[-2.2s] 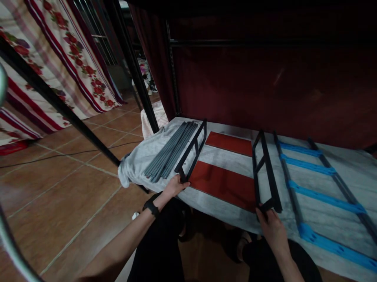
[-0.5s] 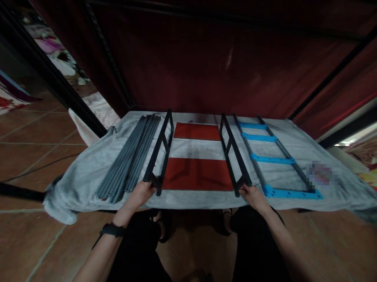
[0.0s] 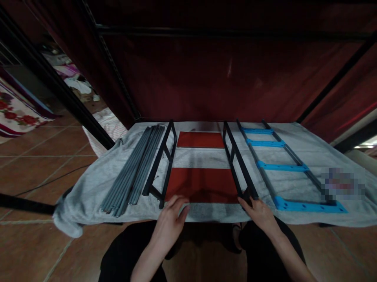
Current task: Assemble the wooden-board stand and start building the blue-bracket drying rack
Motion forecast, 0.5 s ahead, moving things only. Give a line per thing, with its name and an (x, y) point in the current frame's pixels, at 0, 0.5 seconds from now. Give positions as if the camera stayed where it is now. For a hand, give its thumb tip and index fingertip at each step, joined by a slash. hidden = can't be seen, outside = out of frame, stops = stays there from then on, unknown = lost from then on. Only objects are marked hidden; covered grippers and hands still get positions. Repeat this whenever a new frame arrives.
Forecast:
left hand: (183, 203)/(187, 199) (214, 174)/(210, 170)

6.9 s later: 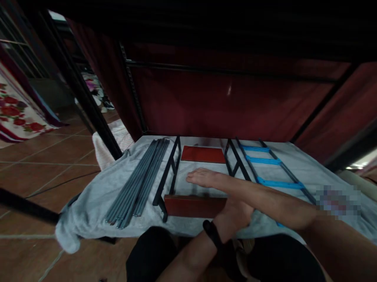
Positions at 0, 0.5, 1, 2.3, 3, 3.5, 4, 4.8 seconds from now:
black metal side frame: (237, 166) (247, 176) stops
red-brown wooden board: (197, 207) (206, 207) stops
left hand: (252, 209)/(258, 205) (247, 207)/(262, 195) (252, 207)/(253, 202) (252, 204)/(253, 200) (254, 205)/(253, 201) (252, 205)/(251, 204) (253, 207)/(252, 204) (254, 205)/(254, 201)
right hand: (192, 180)/(189, 184) (283, 196)/(280, 195) (272, 200)/(267, 199) (264, 199)/(259, 205) (266, 196)/(259, 208) (266, 201)/(262, 208) stops

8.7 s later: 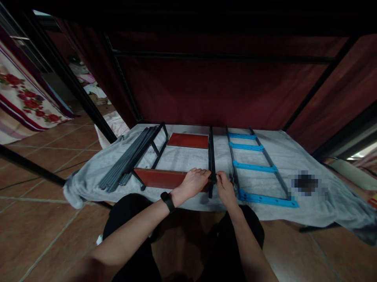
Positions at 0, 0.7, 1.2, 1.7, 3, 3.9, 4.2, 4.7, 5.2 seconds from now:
right hand: (218, 177)/(215, 178) (217, 176)/(216, 181) (220, 183)/(217, 185) (216, 194)/(212, 190) stops

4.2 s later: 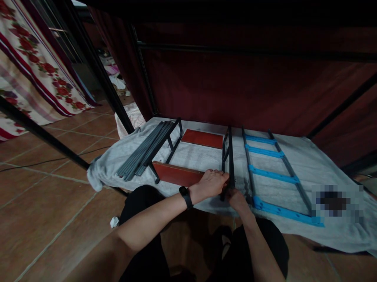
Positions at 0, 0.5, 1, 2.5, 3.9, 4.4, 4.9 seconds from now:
right hand: (227, 196)/(225, 193) (228, 196)/(224, 193) (228, 196)/(224, 194) (228, 196)/(225, 193) (228, 196)/(224, 192) (229, 194)/(224, 190) (236, 177)/(235, 183)

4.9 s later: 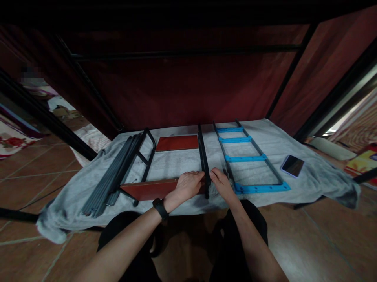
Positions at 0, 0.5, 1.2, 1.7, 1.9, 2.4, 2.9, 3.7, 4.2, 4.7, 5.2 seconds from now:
red-brown wooden board: (163, 189) (163, 189) (162, 189) (163, 188) (163, 189) (163, 189) (161, 190) (148, 196) (147, 197) stops
left hand: (199, 182)/(202, 180) (199, 182)/(203, 179) (198, 181)/(204, 178) (199, 182)/(203, 179) (198, 184)/(200, 177) (197, 186)/(200, 174) (150, 200)/(157, 189) (128, 200)/(134, 198) (125, 199)/(133, 184) (128, 202)/(135, 185) (132, 204)/(138, 200)
right hand: (210, 174)/(212, 180) (211, 173)/(211, 180) (210, 174)/(211, 180) (211, 174)/(211, 181) (211, 175)/(211, 181) (211, 175)/(211, 181) (213, 179)/(210, 173) (172, 193)/(167, 182) (131, 195)/(123, 185) (126, 194)/(113, 187) (123, 196)/(115, 189)

